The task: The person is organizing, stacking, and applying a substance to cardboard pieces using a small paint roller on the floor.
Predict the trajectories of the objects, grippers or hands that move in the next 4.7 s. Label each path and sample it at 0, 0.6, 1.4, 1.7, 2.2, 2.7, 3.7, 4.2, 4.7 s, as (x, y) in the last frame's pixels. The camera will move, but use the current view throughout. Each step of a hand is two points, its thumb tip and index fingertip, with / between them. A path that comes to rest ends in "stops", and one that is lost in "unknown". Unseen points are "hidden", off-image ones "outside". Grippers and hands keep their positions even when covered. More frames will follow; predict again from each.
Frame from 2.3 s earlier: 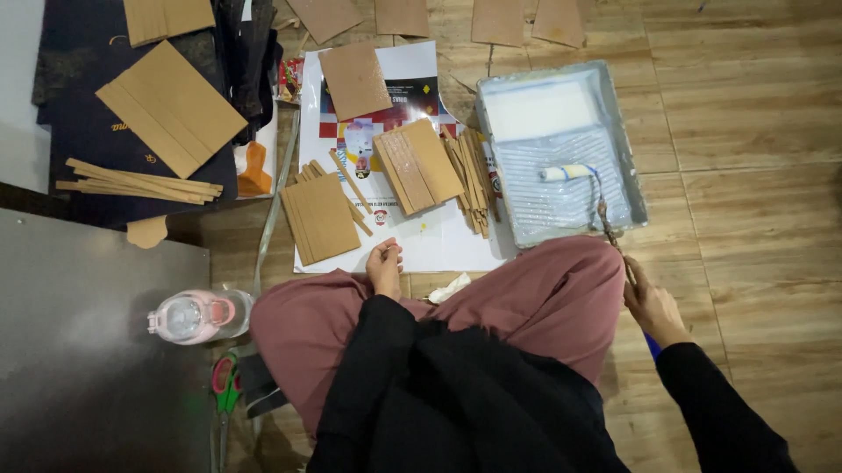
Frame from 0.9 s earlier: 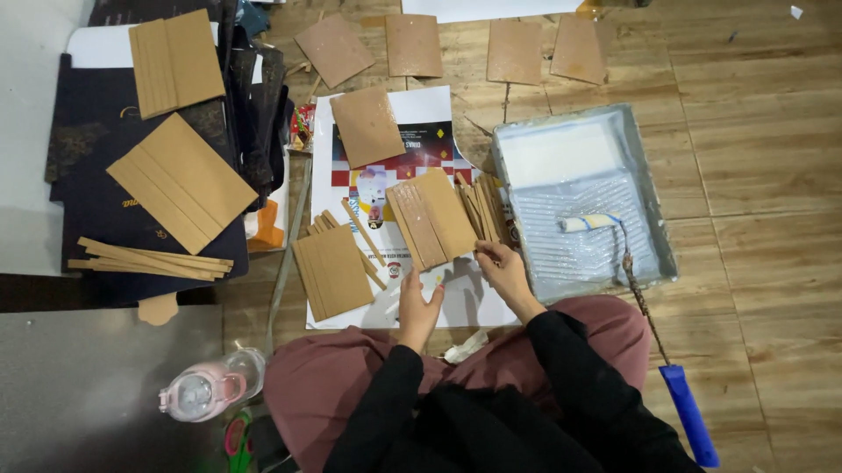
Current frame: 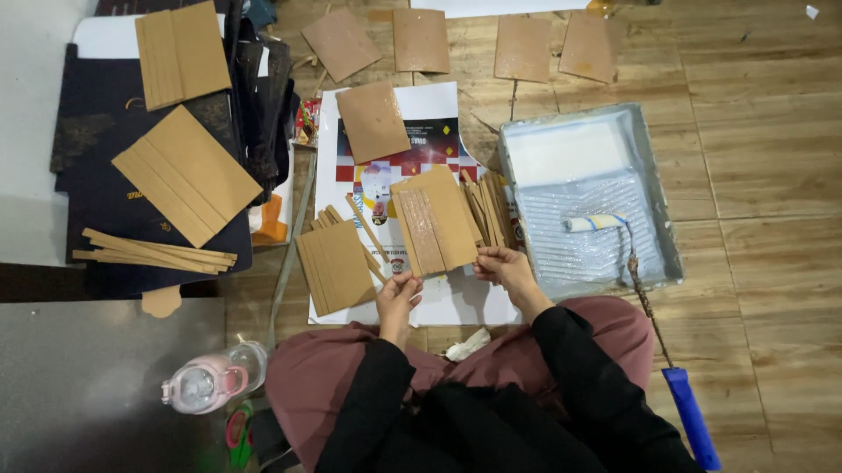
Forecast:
cardboard panel with glossy glued strips: (435, 222) (440, 206) (381, 23) (371, 1) outside outside hidden hidden hidden
thick stack of plain cardboard panels: (439, 218) (439, 218) (439, 218) (439, 218) (439, 218) (439, 218) (439, 218) (433, 213) (413, 224)
left hand: (415, 282)/(412, 274) (405, 262)/(404, 250) (371, 171)/(355, 155) (366, 167)/(353, 150) (370, 164)/(357, 155) (378, 168)/(353, 151) (432, 279)/(411, 262) (426, 259)/(404, 251) (403, 266)/(392, 263)
right hand: (479, 259)/(479, 252) (485, 241)/(485, 235) (415, 58)/(417, 55) (402, 41)/(405, 36) (388, 7)/outside (426, 27)/(419, 16) (480, 263)/(481, 239) (474, 243)/(478, 230) (452, 255)/(456, 235)

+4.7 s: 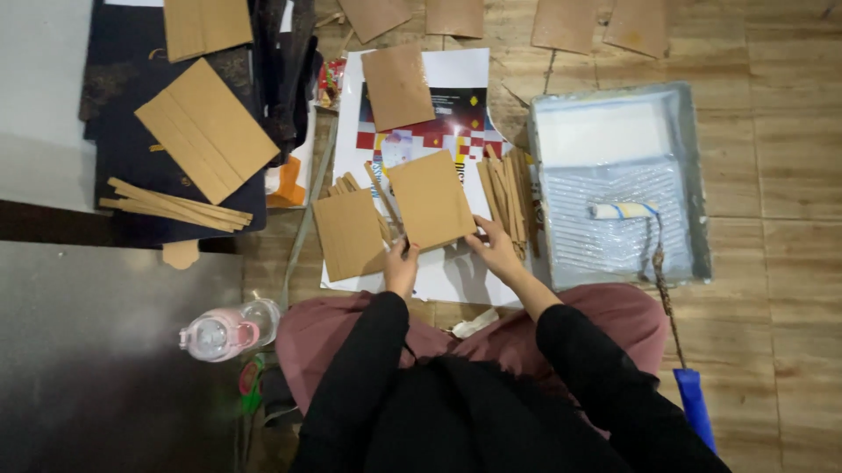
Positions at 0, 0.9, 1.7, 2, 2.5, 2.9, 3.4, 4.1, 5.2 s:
cardboard panel lined with narrow strips: (350, 234) (350, 234) (350, 232) (353, 233) (353, 238) (365, 251) (477, 249) (426, 227) (405, 260)
small bunch of cardboard strips: (343, 185) (343, 185) (343, 185) (343, 185) (343, 185) (343, 185) (343, 185) (367, 205) (361, 206)
left hand: (417, 241)/(406, 237) (326, 258)/(313, 248) (331, 254)/(319, 247) (329, 256)/(320, 250) (320, 257)/(319, 250) (311, 259)/(318, 250) (355, 256)/(341, 244) (364, 235)/(353, 217) (343, 265)/(345, 253)
right hand: (467, 234)/(473, 214) (451, 298)/(447, 299) (387, 267)/(390, 263) (386, 264)/(392, 262) (391, 270)/(391, 262) (410, 290)/(410, 278) (514, 306)/(516, 290) (473, 283)/(473, 272) (446, 304)/(445, 292)

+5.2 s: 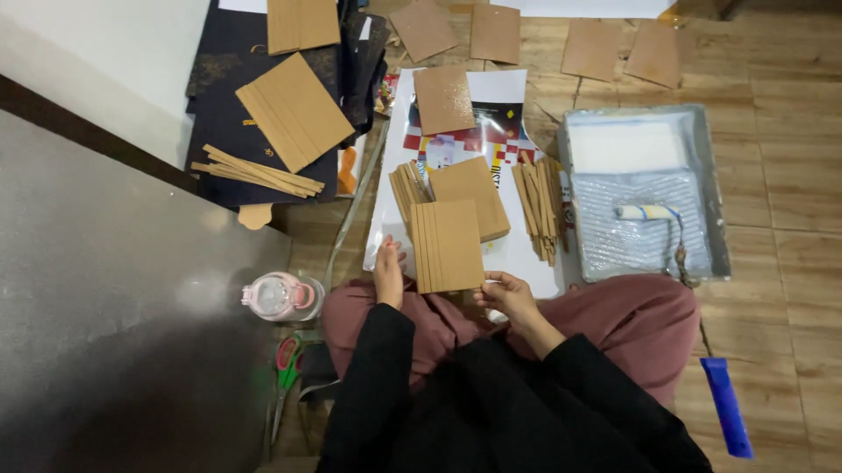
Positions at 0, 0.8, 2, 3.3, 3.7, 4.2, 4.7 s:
small paint roller with blue handle: (687, 285) (687, 285) (687, 285) (687, 285) (687, 285) (687, 285) (710, 303)
cardboard panel lined with narrow strips: (447, 244) (454, 249) (451, 247) (390, 234) stops
left hand: (389, 246)/(389, 238) (387, 245)/(391, 236) (447, 246)/(411, 233) (363, 227)/(353, 234) (364, 230)/(355, 235) (393, 237)/(373, 218) (453, 258)/(445, 237)
right hand: (485, 286)/(483, 277) (489, 292)/(486, 282) (489, 291)/(486, 280) (417, 260)/(421, 252) (440, 264)/(438, 261) (710, 310)/(734, 302) (723, 339)/(719, 300)

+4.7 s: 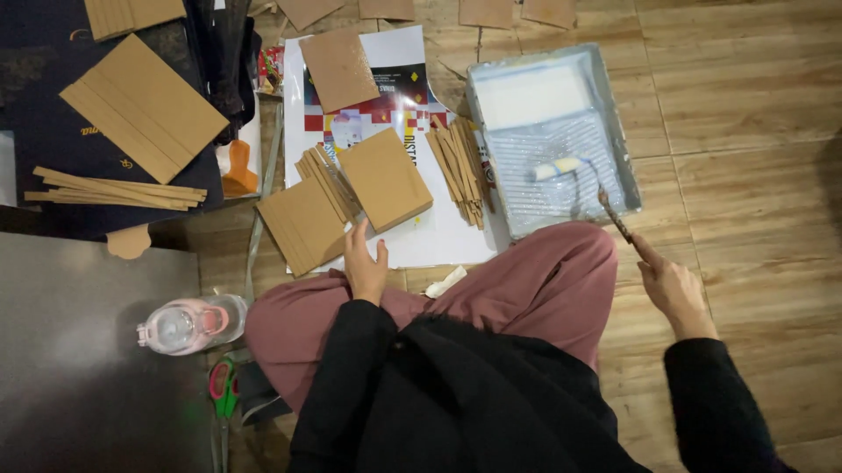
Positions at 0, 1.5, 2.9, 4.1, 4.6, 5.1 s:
small paint roller with blue handle: (628, 236) (436, 213) (449, 232) (457, 249) (454, 247) (416, 212)
left hand: (379, 241)/(366, 220) (392, 256)/(382, 230) (389, 256)/(378, 231) (366, 242)/(359, 226) (352, 239)/(346, 225) (322, 237)/(323, 225)
right hand: (642, 268)/(634, 232) (457, 249)/(434, 212) (468, 274)/(447, 232) (490, 302)/(461, 251) (486, 299)/(457, 253) (451, 260)/(421, 218)

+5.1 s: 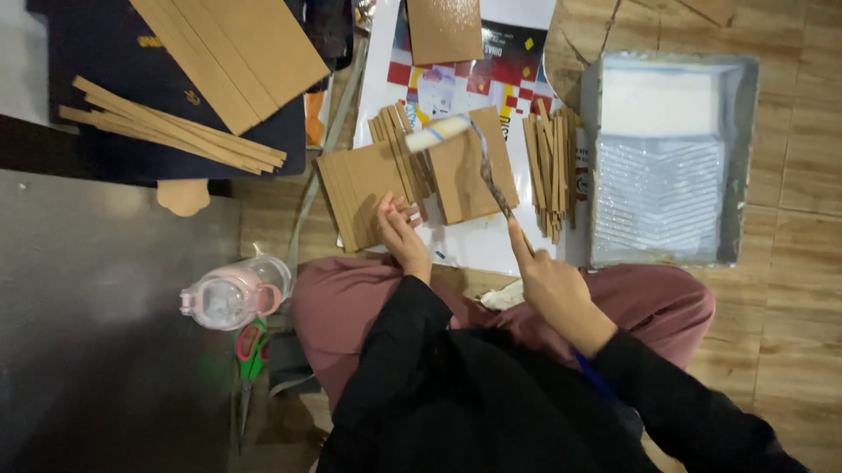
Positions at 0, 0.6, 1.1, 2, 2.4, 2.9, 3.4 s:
small paint roller with blue handle: (509, 215) (503, 212) (537, 278) (544, 296) (567, 283) (562, 295) (558, 286)
left hand: (387, 211)/(389, 195) (377, 216)/(383, 197) (371, 217)/(379, 198) (374, 222)/(381, 199) (424, 211)/(420, 203) (443, 221)/(440, 213) (443, 219)/(438, 211)
right hand: (534, 278)/(515, 225) (528, 270)/(507, 220) (563, 337)/(542, 283) (577, 353)/(553, 300) (584, 335)/(567, 284) (575, 351)/(562, 300) (569, 341)/(558, 291)

